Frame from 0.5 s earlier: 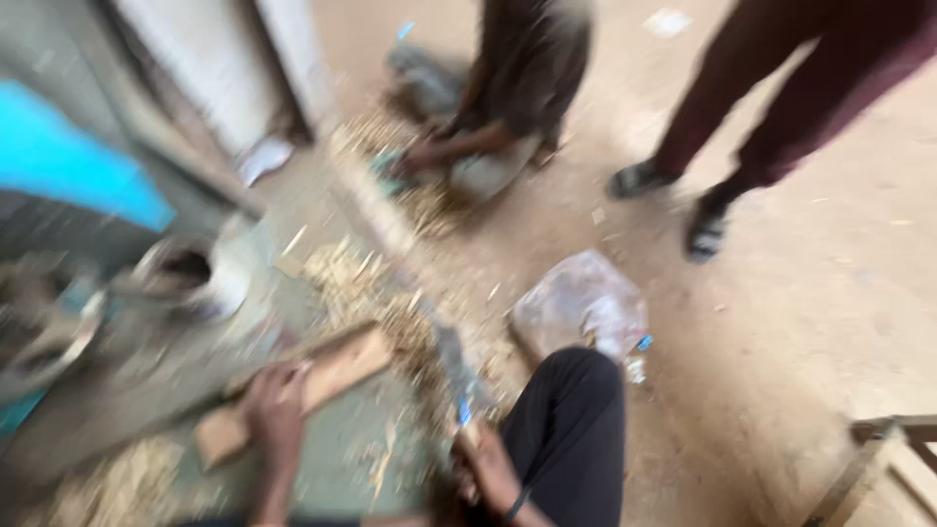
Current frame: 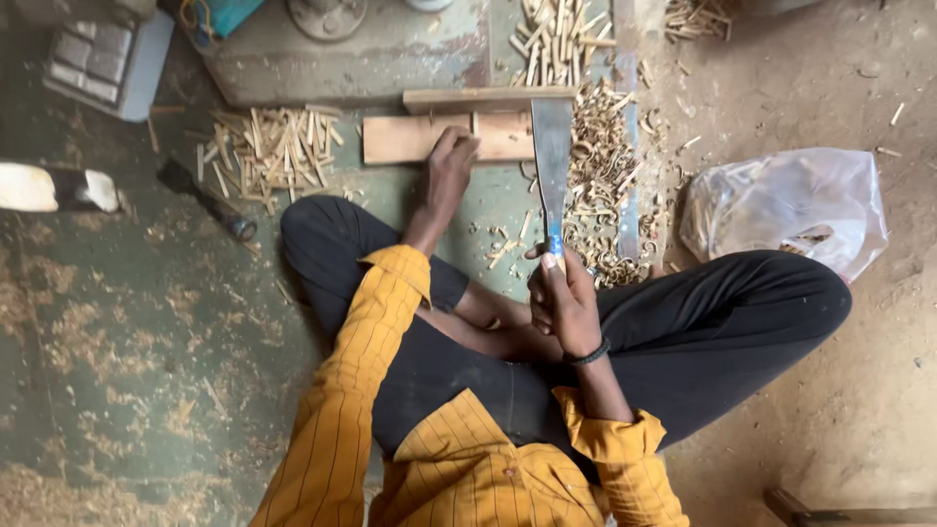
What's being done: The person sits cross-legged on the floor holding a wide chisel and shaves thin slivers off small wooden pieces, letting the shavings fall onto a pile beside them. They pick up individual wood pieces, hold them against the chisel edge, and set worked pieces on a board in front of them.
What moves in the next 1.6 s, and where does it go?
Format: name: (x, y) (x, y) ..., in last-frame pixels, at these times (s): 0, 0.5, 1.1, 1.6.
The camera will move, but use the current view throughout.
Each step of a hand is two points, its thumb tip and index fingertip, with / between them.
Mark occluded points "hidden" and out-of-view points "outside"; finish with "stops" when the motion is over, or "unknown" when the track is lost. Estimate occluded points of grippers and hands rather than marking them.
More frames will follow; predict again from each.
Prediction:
wide chisel with blue handle: (552, 190) (520, 210) (490, 205) (489, 192)
left hand: (480, 145)/(480, 140) (486, 152)/(479, 141) (501, 219)/(494, 186) (504, 200)/(498, 168)
right hand: (548, 258)/(528, 254) (519, 258)/(520, 265) (494, 248)/(497, 244) (495, 231)/(502, 249)

